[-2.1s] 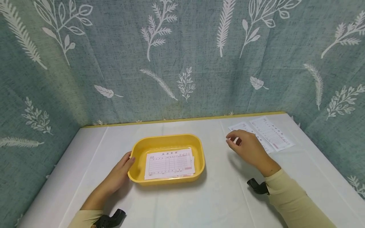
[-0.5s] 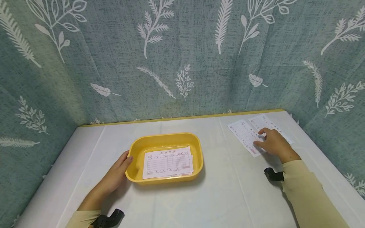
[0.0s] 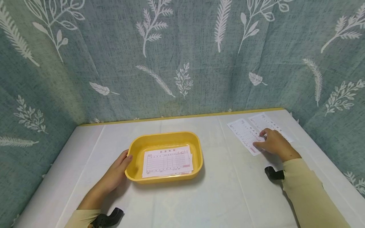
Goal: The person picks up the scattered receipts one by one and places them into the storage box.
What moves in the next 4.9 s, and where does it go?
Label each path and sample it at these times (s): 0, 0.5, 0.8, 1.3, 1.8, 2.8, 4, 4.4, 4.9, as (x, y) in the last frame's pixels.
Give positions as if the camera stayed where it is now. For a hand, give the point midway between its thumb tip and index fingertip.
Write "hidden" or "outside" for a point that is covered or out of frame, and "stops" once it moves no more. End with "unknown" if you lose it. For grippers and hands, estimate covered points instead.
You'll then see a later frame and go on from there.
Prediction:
right hand: (252, 140) (252, 140) (252, 140) (251, 141) (251, 140) (252, 138) (251, 136) (253, 136) (253, 132)

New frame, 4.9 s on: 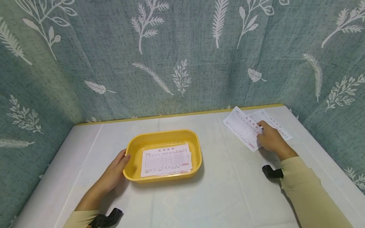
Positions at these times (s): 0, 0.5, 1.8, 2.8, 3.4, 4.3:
white paper receipt with red print: (244, 129) (240, 120) (228, 120) (224, 122) (222, 124) (215, 128)
right hand: (252, 129) (250, 123) (237, 122) (233, 124) (230, 126) (224, 129)

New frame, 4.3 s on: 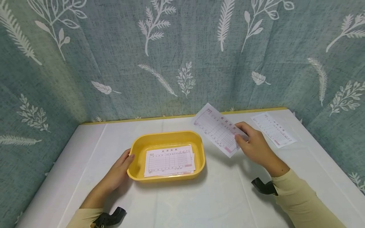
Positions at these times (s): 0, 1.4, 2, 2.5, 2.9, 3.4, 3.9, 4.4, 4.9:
white paper receipt with red print: (219, 130) (211, 135) (197, 140) (179, 147) (170, 149) (167, 150) (165, 152) (166, 156) (166, 158)
right hand: (228, 131) (222, 136) (208, 140) (188, 141) (180, 143) (177, 144) (175, 145) (174, 148) (175, 149)

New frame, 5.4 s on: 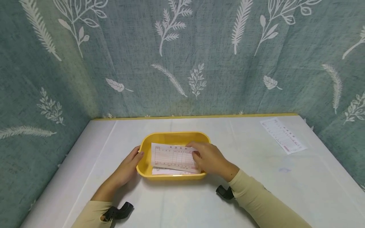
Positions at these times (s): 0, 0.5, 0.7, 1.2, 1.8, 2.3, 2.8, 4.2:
right hand: (185, 149) (184, 150) (185, 150) (184, 149) (184, 153) (184, 152) (184, 151) (200, 136)

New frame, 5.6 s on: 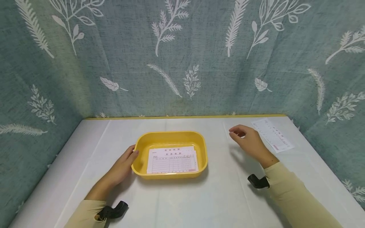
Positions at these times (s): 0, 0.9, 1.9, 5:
right hand: (224, 132) (257, 137) (279, 141) (284, 141)

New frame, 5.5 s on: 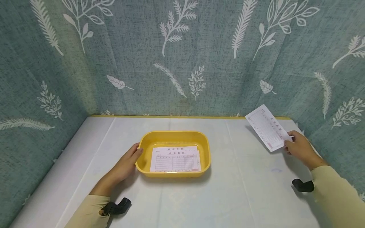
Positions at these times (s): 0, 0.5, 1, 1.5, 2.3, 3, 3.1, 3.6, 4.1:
white paper receipt with red print: (268, 128) (257, 126) (245, 129) (240, 132) (231, 135) (223, 137) (221, 138) (204, 139) (186, 143)
right hand: (279, 139) (267, 137) (256, 138) (252, 140) (243, 143) (236, 144) (234, 144) (219, 146) (202, 146)

